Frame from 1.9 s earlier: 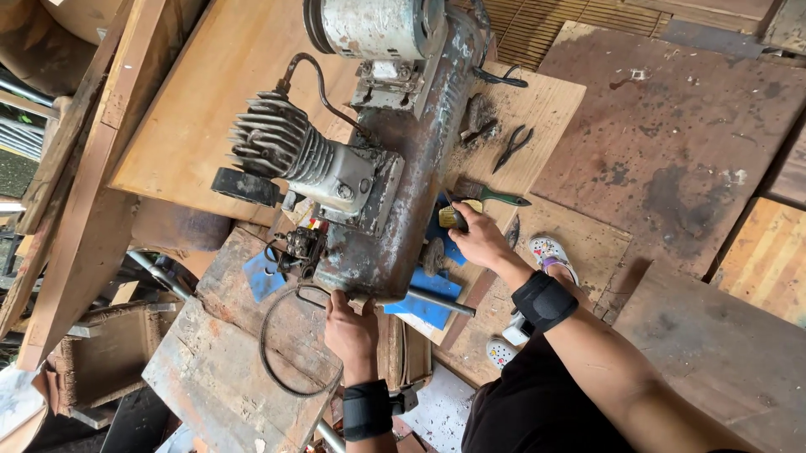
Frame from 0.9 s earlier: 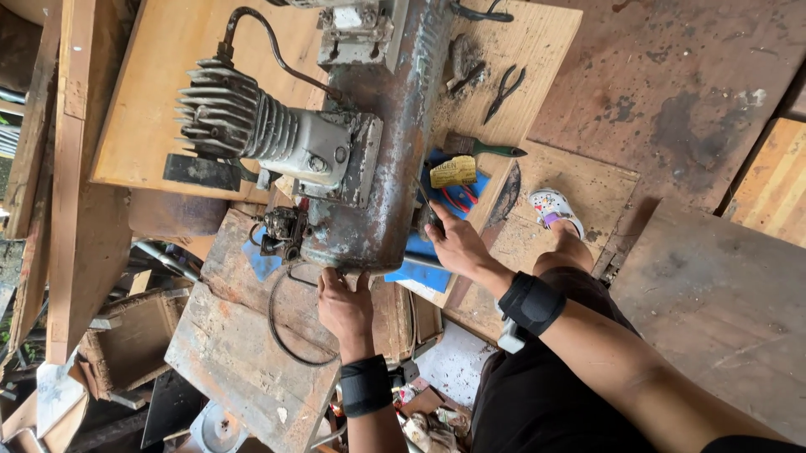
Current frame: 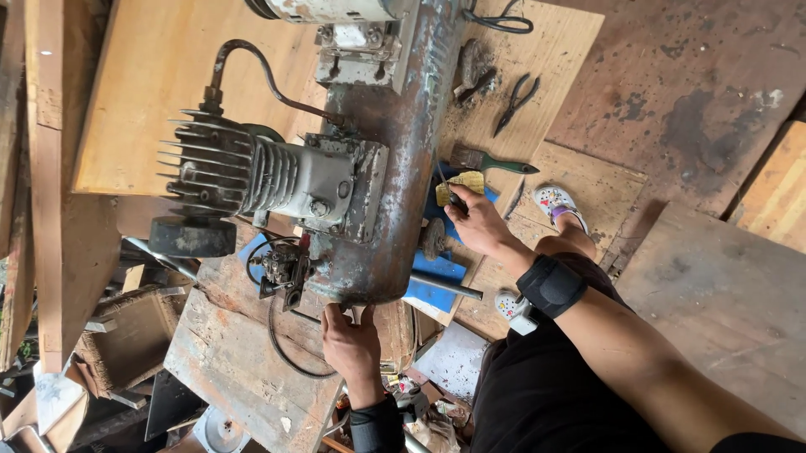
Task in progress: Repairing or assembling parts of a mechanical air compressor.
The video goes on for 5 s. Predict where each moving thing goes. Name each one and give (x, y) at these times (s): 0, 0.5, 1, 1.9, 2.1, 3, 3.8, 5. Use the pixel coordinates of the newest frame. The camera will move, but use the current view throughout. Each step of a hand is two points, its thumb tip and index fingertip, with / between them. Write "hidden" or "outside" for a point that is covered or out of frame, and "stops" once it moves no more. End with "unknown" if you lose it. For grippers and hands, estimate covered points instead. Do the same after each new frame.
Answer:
black-handled scraping knife: (447, 189) (449, 200) (448, 203) (450, 207) (458, 193) (454, 200) stops
right hand: (447, 207)/(448, 187) (449, 216)/(451, 193) (451, 223)/(448, 203) (451, 224)/(452, 202) (459, 211)/(458, 190) (457, 222)/(455, 197) (456, 218)/(455, 195) (449, 222)/(450, 201)

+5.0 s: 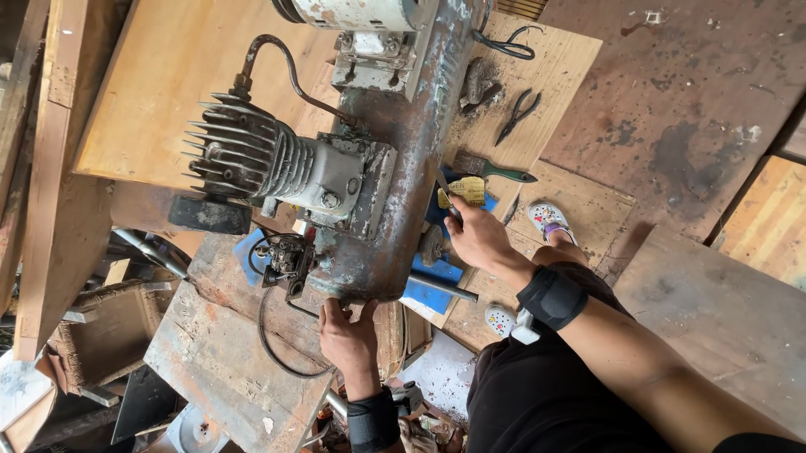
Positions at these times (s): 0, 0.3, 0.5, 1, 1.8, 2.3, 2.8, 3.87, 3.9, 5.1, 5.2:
black-handled scraping knife: (448, 198) (448, 205) (460, 186) (452, 187) (456, 182) (458, 181) (456, 180) (450, 193) (450, 196) (458, 180) (454, 184)
left hand: (375, 301)/(346, 308) (379, 301)/(345, 306) (379, 301)/(349, 307) (378, 302)/(348, 309) (376, 302)/(328, 306) (446, 188)/(419, 159) (410, 131)/(378, 68) (401, 132)/(388, 81) (401, 133)/(388, 81) (404, 137)/(396, 81) (404, 136)/(396, 82)
right hand: (448, 220)/(449, 201) (447, 222)/(449, 202) (454, 203)/(458, 184) (452, 203)/(455, 188) (457, 191)/(458, 177) (458, 188)/(459, 171) (466, 199)/(459, 181) (460, 204)/(452, 190) (460, 208)/(451, 195) (469, 195)/(459, 180) (464, 203)/(456, 190)

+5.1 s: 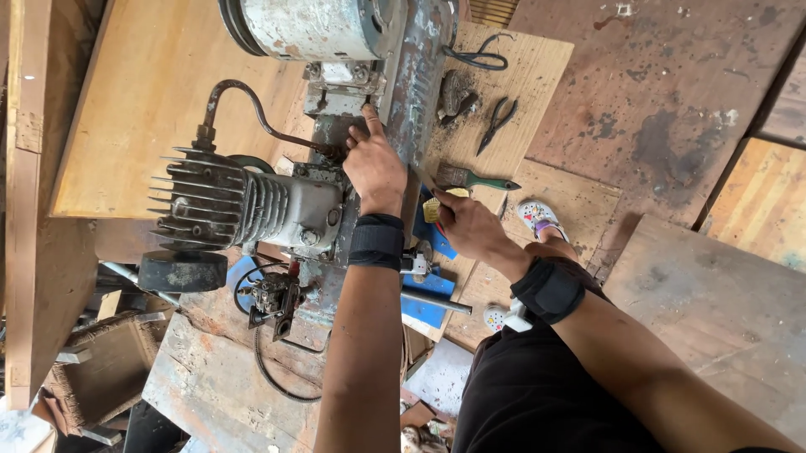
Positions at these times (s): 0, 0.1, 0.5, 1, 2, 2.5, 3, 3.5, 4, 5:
right hand: (445, 208)/(435, 191) (442, 216)/(433, 201) (442, 189)/(434, 183) (441, 213)/(436, 200) (445, 208)/(437, 194) (439, 213)/(431, 199) (438, 209)/(430, 196) (437, 213)/(430, 196) (446, 207)/(440, 191) (443, 201)/(437, 188)

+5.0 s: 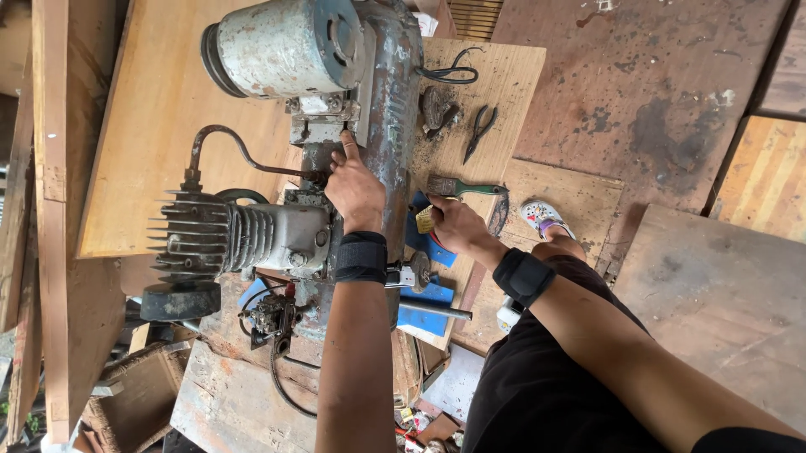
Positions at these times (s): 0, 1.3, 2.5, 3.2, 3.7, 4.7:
black-handled scraping knife: (428, 201) (419, 209) (424, 194) (416, 191) (420, 163) (421, 191)
right hand: (432, 208)/(426, 196) (427, 224)/(422, 209) (425, 201)/(420, 191) (428, 206)/(418, 189) (423, 171)/(422, 155) (424, 203)/(418, 188)

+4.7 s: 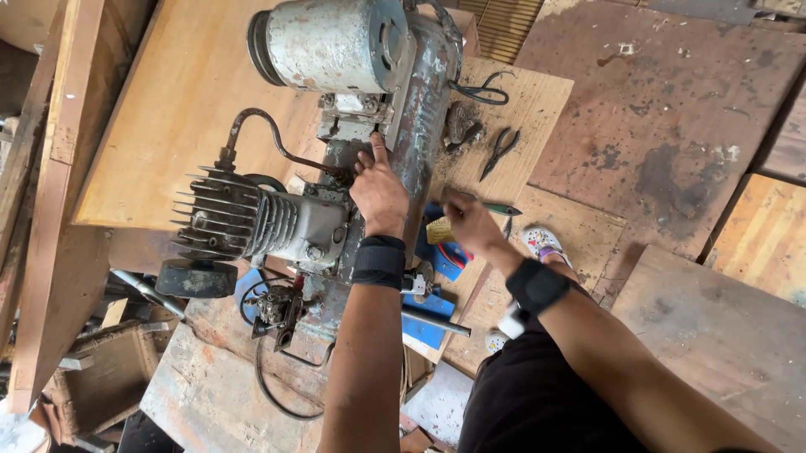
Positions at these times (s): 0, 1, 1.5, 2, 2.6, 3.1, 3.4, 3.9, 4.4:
black-handled scraping knife: (445, 199) (440, 211) (442, 204) (433, 204) (434, 188) (436, 200) (435, 197) (430, 212) (430, 193)
right hand: (447, 211)/(442, 196) (443, 227)/(440, 209) (440, 223)/(441, 195) (435, 223)/(432, 198) (440, 206)/(437, 186) (443, 219)/(441, 202) (443, 211)/(441, 191) (438, 226)/(431, 206) (441, 210)/(439, 193)

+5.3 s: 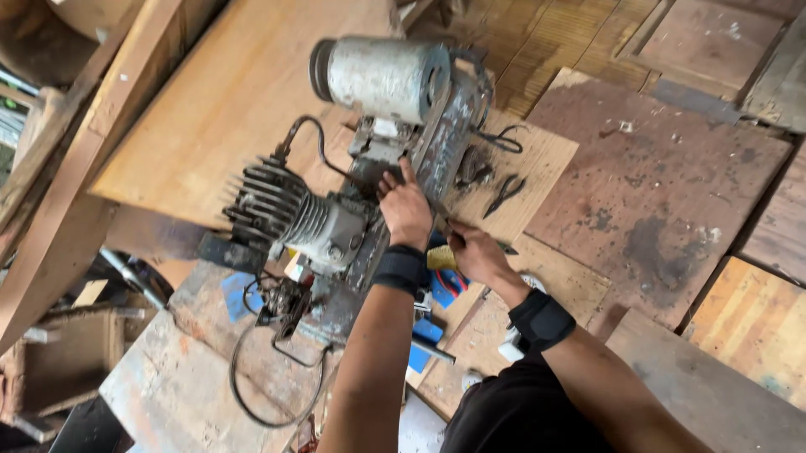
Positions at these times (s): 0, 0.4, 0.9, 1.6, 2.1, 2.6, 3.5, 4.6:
right hand: (449, 243)/(449, 227) (449, 249)/(451, 227) (451, 250)/(452, 223) (451, 252)/(447, 226) (450, 243)/(448, 228) (459, 244)/(455, 232) (466, 267)/(463, 227) (448, 238)/(445, 225)

